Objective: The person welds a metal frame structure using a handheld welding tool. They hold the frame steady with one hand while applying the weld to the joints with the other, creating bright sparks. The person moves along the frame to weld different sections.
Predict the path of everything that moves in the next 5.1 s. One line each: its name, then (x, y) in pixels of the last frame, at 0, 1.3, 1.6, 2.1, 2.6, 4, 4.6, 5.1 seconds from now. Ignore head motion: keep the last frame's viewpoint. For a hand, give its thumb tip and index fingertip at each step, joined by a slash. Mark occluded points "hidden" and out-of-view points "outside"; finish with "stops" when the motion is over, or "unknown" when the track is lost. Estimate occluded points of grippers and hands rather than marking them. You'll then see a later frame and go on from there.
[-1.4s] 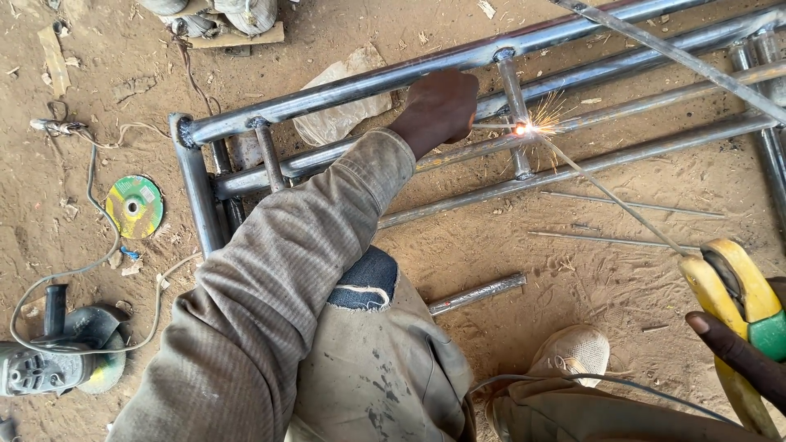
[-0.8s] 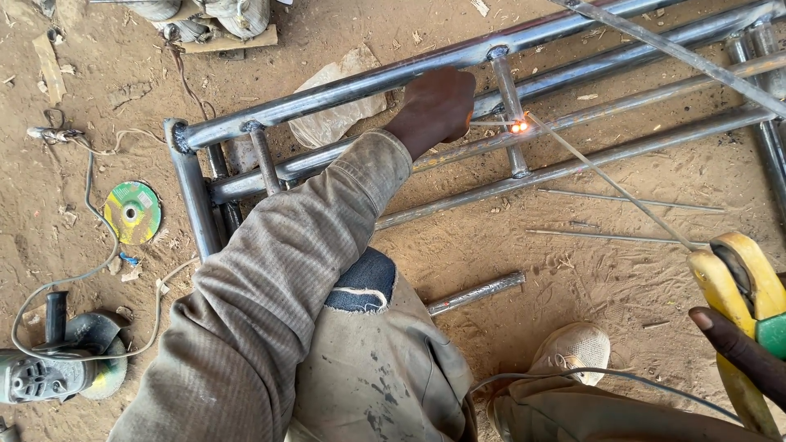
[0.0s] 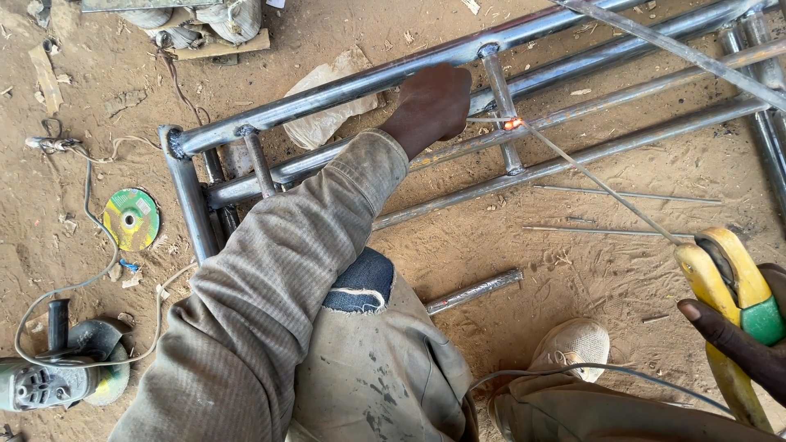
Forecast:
yellow and green electrode holder with electrode: (741, 309) (740, 309) (733, 310) (730, 310) (723, 312) (713, 315) (723, 311) (714, 310)
short thin filler rod: (485, 119) (486, 115) (483, 116) (490, 110) (489, 105) (487, 97) stops
left hand: (438, 124)/(449, 105) (435, 126)/(449, 99) (432, 126)/(448, 98) (443, 117)/(454, 96) (442, 110)/(456, 92) (440, 104)/(452, 85) (446, 99)/(454, 83) (446, 119)/(458, 78)
right hand: (688, 307)/(721, 304) (686, 308)/(727, 308) (680, 309)/(718, 312) (679, 307)/(722, 312) (672, 310)/(706, 309) (667, 313)/(707, 321) (672, 305)/(711, 315) (668, 305)/(697, 309)

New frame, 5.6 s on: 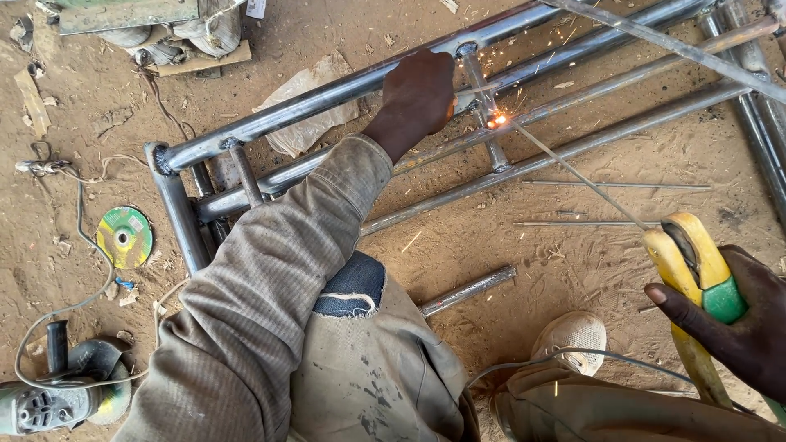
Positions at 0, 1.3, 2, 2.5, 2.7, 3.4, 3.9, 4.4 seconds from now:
yellow and green electrode holder with electrode: (703, 295) (693, 296) (685, 294) (679, 290) (684, 292) (688, 294) (687, 288) (689, 288)
short thin filler rod: (474, 90) (475, 83) (476, 37) (471, 20) (469, 19) (466, 15) (463, 4) outside
left hand: (440, 109)/(439, 82) (440, 97)/(441, 77) (436, 87)/(444, 65) (445, 69)/(439, 62) (459, 48)/(441, 54) (452, 77)/(439, 41) (454, 82)/(435, 14) (458, 80)/(434, 10)
right hand: (656, 291)/(692, 294) (648, 293)/(684, 294) (640, 293)/(665, 276) (635, 291)/(656, 266) (640, 291)/(667, 278) (645, 292)/(677, 291) (643, 285)/(673, 281) (647, 284)/(682, 286)

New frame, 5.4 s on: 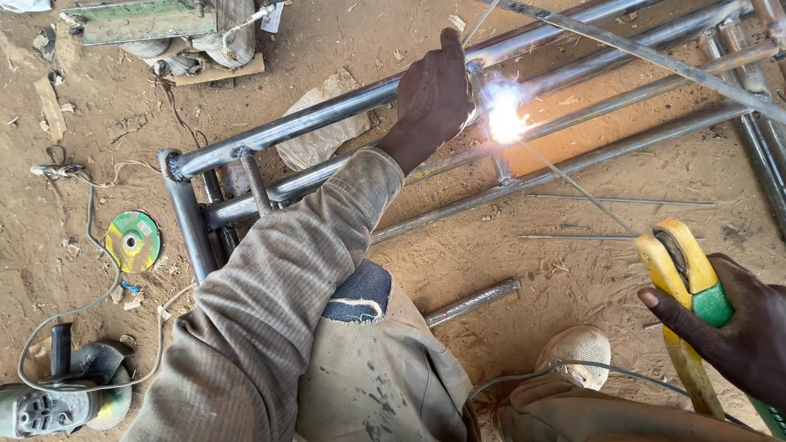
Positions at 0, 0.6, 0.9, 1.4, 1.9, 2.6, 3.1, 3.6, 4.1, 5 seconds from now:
yellow and green electrode holder with electrode: (693, 301) (696, 303) (706, 302) outside outside outside outside outside outside outside
short thin filler rod: (480, 21) (498, 11) outside outside (756, 2) hidden hidden hidden outside outside
left hand: (462, 81)/(447, 31) (466, 79)/(456, 39) (499, 58)/(494, 39) (616, 33)/outside (714, 69)/(680, 46) (698, 37)/(684, 32) (675, 13)/(675, 3) outside outside (710, 12)/(708, 22)
right hand: (649, 295)/(681, 296) (653, 302)/(682, 288) (655, 297)/(688, 291) outside unknown

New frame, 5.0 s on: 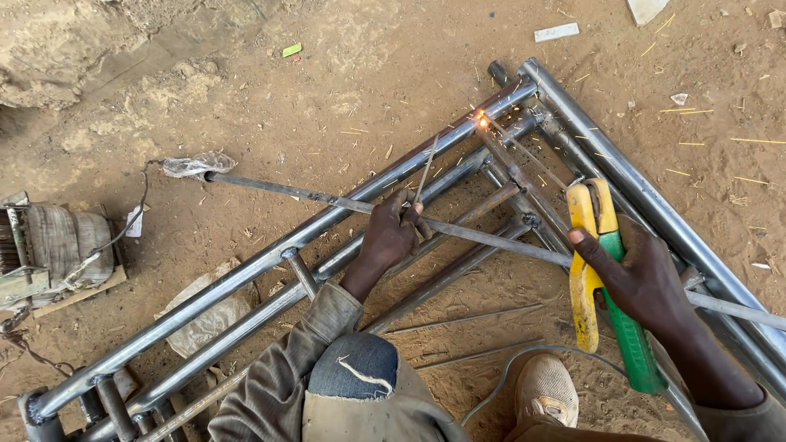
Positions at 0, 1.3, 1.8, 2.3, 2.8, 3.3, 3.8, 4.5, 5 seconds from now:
yellow and green electrode holder with electrode: (602, 260) (676, 285) (677, 273) (676, 287) (683, 279) (692, 289) (707, 309) (686, 280) (684, 288)
short thin filler rod: (426, 169) (412, 130) (388, 86) (453, 153) (376, 62) (422, 111) (458, 137) (437, 147) (435, 130)
left hand: (422, 204)/(423, 212) (410, 162)/(430, 156) (426, 151)/(450, 172) (452, 155)/(463, 173) (425, 126)/(450, 147) (446, 163)/(456, 162) (457, 155)/(466, 164) (444, 158)/(456, 169) (451, 172)/(459, 184)
right hand: (576, 237)/(599, 258) (653, 239)/(667, 270) (661, 241)/(669, 232) (666, 242)/(661, 246) (662, 244)/(662, 255) (674, 251)/(672, 265) (686, 250)/(680, 258) (681, 247)/(679, 268) (674, 253)/(668, 270)

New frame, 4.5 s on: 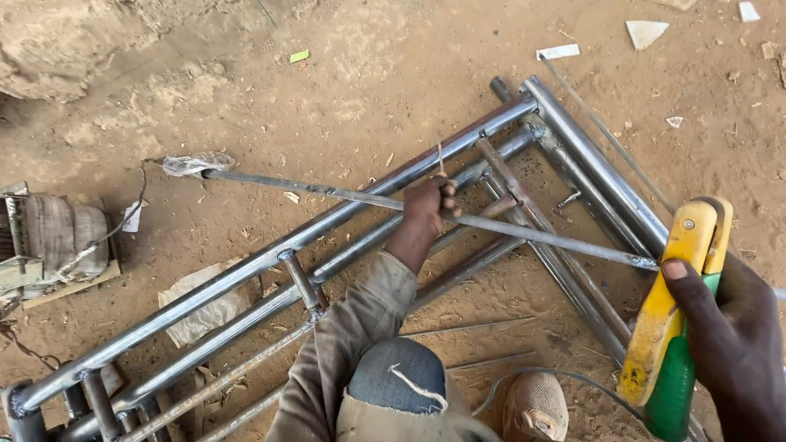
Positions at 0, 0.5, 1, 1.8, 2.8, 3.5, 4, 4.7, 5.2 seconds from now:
yellow and green electrode holder with electrode: (682, 307) (680, 314) (665, 315) (608, 296) (593, 292) (592, 295) (593, 296) stops
short thin filler rod: (441, 161) (440, 145) (442, 169) hidden hidden hidden hidden hidden hidden
left hand: (447, 172)/(458, 184) (453, 187)/(460, 198) (454, 193)/(455, 206) (425, 182)/(430, 173) (434, 177)/(439, 168) (436, 176)/(441, 165) (432, 167)/(443, 158) (434, 167)/(442, 163) (433, 168)/(441, 166)
right hand: (678, 274)/(676, 294) (671, 279)/(665, 296) (650, 277)/(648, 296) (580, 271)/(588, 279) (564, 268)/(582, 287) (565, 269)/(583, 288) (568, 269)/(574, 275) (568, 264)/(583, 287) (578, 259)/(582, 279)

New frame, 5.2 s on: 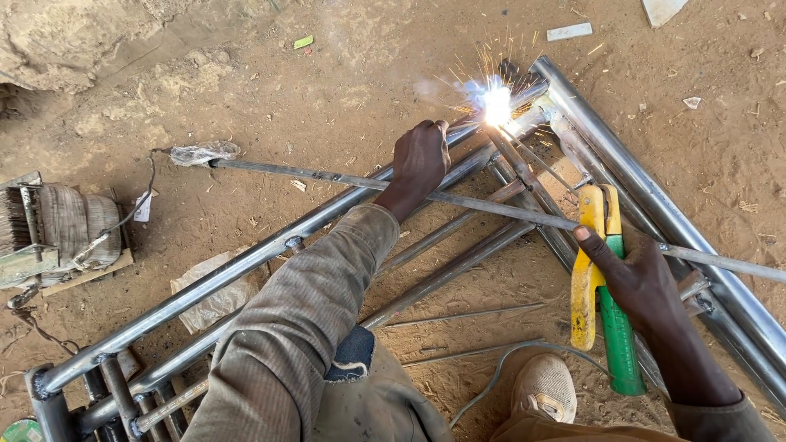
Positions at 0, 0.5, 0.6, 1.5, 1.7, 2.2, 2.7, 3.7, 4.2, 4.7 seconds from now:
left hand: (433, 146)/(441, 143) (431, 149)/(438, 150) (428, 153)/(436, 152) (427, 159)/(432, 151) (427, 160)/(431, 152) (426, 157)/(432, 154) (425, 156)/(431, 151) (425, 157)/(435, 159) (424, 167)/(433, 162) (430, 169)/(437, 158)
right hand: (579, 231)/(584, 251) (576, 234)/(586, 260) (575, 234)/(584, 257) (567, 233)/(574, 247) (568, 233)/(581, 247) (566, 232)/(584, 255) (564, 234)/(581, 253) (565, 234)/(577, 224) (562, 237)/(579, 259) (561, 237)/(579, 258)

